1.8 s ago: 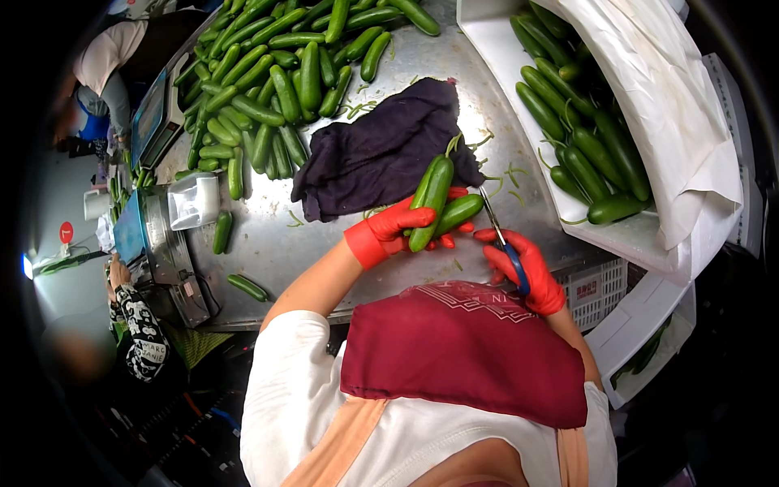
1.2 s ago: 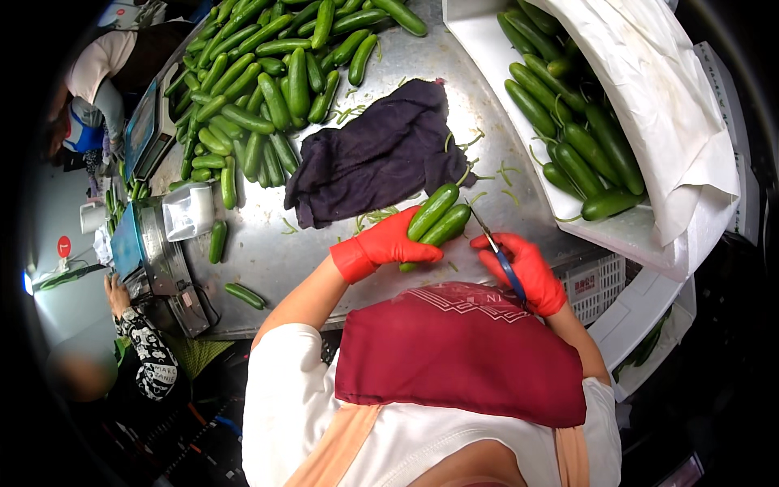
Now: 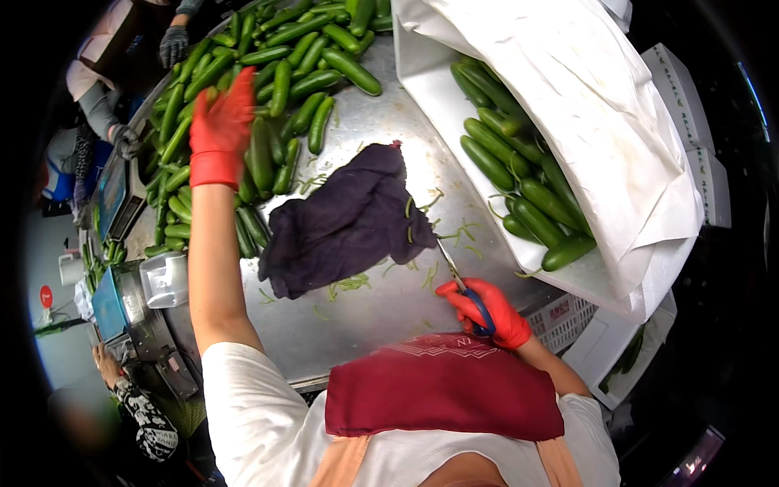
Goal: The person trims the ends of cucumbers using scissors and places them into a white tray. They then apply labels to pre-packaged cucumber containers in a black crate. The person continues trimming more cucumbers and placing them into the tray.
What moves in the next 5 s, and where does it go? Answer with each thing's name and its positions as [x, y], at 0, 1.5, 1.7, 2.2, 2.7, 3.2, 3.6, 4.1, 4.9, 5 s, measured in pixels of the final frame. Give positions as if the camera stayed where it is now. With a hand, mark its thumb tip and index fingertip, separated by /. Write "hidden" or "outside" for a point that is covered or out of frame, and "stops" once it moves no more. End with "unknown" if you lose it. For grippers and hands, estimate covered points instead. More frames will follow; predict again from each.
blue-handled scissors: [463, 287] [424, 279] [406, 263] [423, 268] [431, 292] [436, 296] [441, 291] [468, 310] [480, 310] [473, 297]
pair of green cucumbers: hidden [388, 292] [361, 246] [364, 237] [362, 268] [375, 296] [278, 219] hidden hidden hidden
green cucumber: hidden [460, 243] [460, 243] [460, 243] [460, 243] [460, 243] [460, 243] [460, 243] [408, 228] [403, 233]
yellowish-green cucumber: hidden [444, 262] [444, 262] [444, 262] [444, 262] [444, 262] [444, 262] [444, 262] [418, 249] [414, 254]
left hand: [206, 89]/[237, 73] [377, 291]/[399, 270] [337, 232]/[346, 184] [387, 271]/[357, 212] [365, 298]/[343, 235] [370, 327]/[366, 259] [290, 255]/[269, 198] [374, 195]/[375, 140] [434, 275]/[413, 217] [426, 272]/[401, 222]
right hand: [453, 297]/[446, 295] [402, 297]/[400, 265] [380, 276]/[381, 246] [405, 287]/[399, 267] [416, 308]/[408, 289] [422, 310]/[417, 297] [424, 299]/[420, 297] [450, 322]/[443, 307] [462, 323]/[458, 300] [452, 308]/[451, 282]

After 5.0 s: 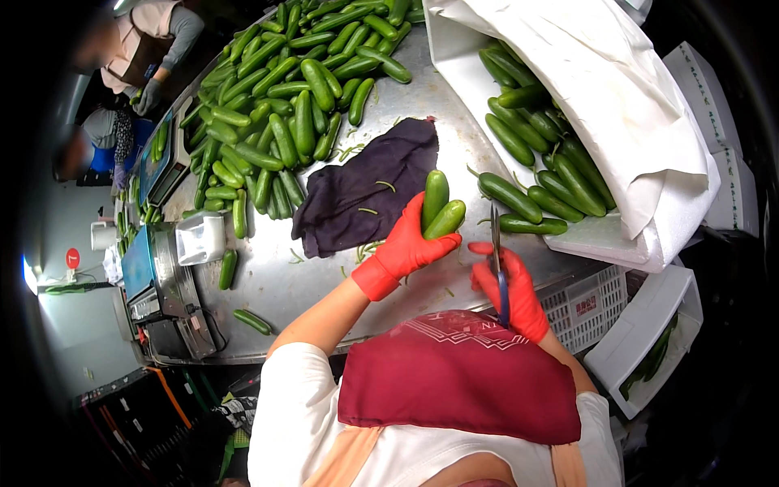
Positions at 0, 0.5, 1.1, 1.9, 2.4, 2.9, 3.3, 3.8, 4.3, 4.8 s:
blue-handled scissors: [498, 264] [493, 255] [545, 339] [512, 306] [502, 282] [501, 289] [519, 289] [493, 250] [495, 268] [502, 278]
green cucumber: [435, 198] [456, 244] [425, 244] [456, 231] [451, 243] [423, 231] [481, 191] [443, 197] [404, 200] hidden
yellowish-green cucumber: [444, 220] [476, 257] [530, 316] hidden hidden hidden hidden hidden hidden hidden
green cucumber: [510, 197] [510, 197] [510, 197] [510, 197] [510, 197] [510, 197] [525, 207] [450, 235] [416, 233] hidden
left hand: [454, 236]/[433, 190] [449, 230]/[466, 229] [427, 220]/[444, 227] [436, 213]/[442, 200] [434, 265]/[436, 227] [426, 224]/[431, 216] [505, 202]/[520, 183] [425, 184]/[454, 180] [394, 192]/[412, 183] [360, 66]/[368, 54]
right hand: [476, 273]/[477, 249] [469, 267]/[470, 244] [543, 333]/[537, 311] [497, 313]/[499, 291] [480, 287]/[482, 265] [488, 293]/[484, 287] [503, 292]/[498, 285] [489, 260]/[498, 227] [479, 274]/[482, 250] [487, 282]/[488, 261]

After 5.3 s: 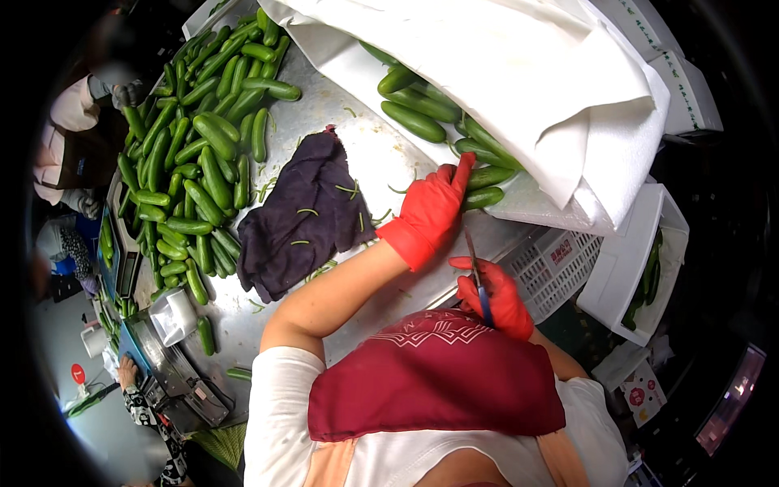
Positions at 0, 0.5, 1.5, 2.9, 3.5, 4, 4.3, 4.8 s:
blue-handled scissors: [477, 280] [495, 273] [617, 302] [440, 255] [452, 256] [455, 253] [461, 257] [464, 260]
slender green cucumber: [476, 198] [412, 288] hidden hidden hidden hidden hidden hidden
green cucumber: [486, 178] [443, 283] hidden hidden hidden hidden hidden hidden
pair of green cucumbers: hidden hidden [427, 127] [345, 213] [271, 194] hidden hidden hidden
left hand: [448, 195]/[463, 155] [408, 273]/[430, 246] [417, 131]/[436, 102] [319, 199]/[340, 173] [246, 183]/[259, 160] [338, 62]/[344, 47] [462, 86]/[450, 59] [354, 152]/[348, 110]
right hand: [462, 286]/[456, 262] [474, 281]/[467, 257] [631, 285]/[633, 272] [430, 258]/[429, 230] [435, 264]/[431, 241] [439, 266]/[435, 243] [441, 265]/[439, 247] [445, 267]/[441, 247]

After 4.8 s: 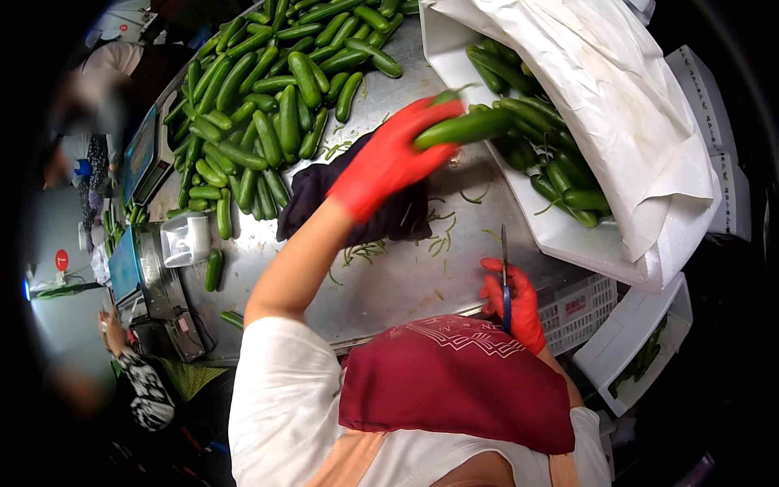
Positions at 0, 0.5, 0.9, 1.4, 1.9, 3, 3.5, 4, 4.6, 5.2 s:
blue-handled scissors: [505, 282] [501, 265] [471, 240] [470, 276] [456, 285] [461, 270] [484, 281] [491, 262] [505, 258] [467, 250]
pair of green cucumbers: [441, 107] [375, 204] [392, 206] [333, 249] [377, 268] [208, 83] hidden hidden hidden hidden
green cucumber: [465, 127] [442, 189] [442, 189] [442, 189] [442, 189] [442, 189] [453, 198] [451, 231] [468, 217] [403, 215]
left hand: [450, 148]/[459, 108] [401, 211]/[389, 172] [401, 223]/[383, 180] [325, 246]/[351, 204] [369, 260]/[403, 226] [171, 76]/[200, 68] [442, 190]/[463, 179] [450, 247]/[447, 225] [461, 236]/[461, 212] [405, 236]/[402, 208]
right hand: [487, 283]/[488, 264] [472, 251]/[468, 239] [459, 256]/[451, 245] [450, 288]/[445, 264] [438, 298]/[435, 277] [451, 281]/[458, 255] [467, 290]/[470, 276] [471, 266]/[477, 248] [490, 258]/[488, 255] [455, 261]/[445, 250]

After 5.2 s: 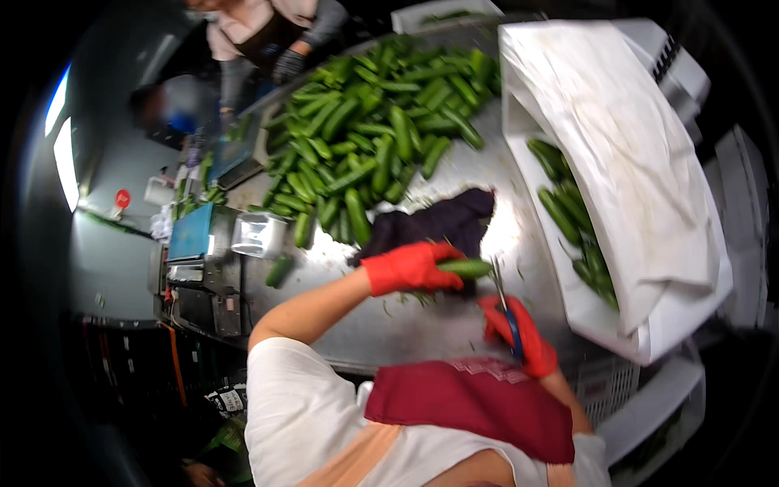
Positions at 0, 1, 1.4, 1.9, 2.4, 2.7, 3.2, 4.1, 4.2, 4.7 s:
left hand: [458, 286]/[461, 263] [358, 89]/[353, 87] [440, 287]/[456, 278] [357, 441]/[365, 429] outside outside outside outside outside outside
right hand: [493, 315]/[487, 306] [508, 321]/[518, 294] [527, 291]/[527, 278] [365, 420]/[377, 418] outside outside outside outside outside outside

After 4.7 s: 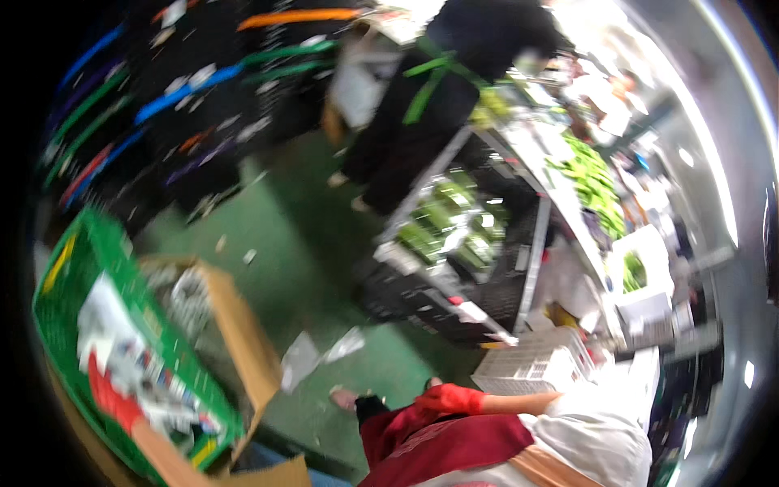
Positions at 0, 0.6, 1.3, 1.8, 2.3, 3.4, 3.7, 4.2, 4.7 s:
long strip of printed labels: [128, 365] [188, 442] [523, 362] [572, 328] [555, 351] [520, 358] [539, 390] [523, 374] [510, 372]
left hand: [97, 367]/[94, 348] [321, 420]/[280, 364] [543, 326]/[544, 294] [567, 323]/[563, 305] [589, 333]/[590, 323] [565, 348]/[561, 342] [569, 342]/[567, 341] [570, 342]/[572, 336] [564, 339]/[562, 334]
right hand: [427, 412]/[417, 405] [489, 386]/[476, 391] [549, 309]/[535, 320] [568, 300]/[562, 325] [555, 331]/[547, 346] [557, 325]/[543, 326] [590, 339]/[581, 343] [575, 340]/[568, 345] [571, 336]/[559, 341]

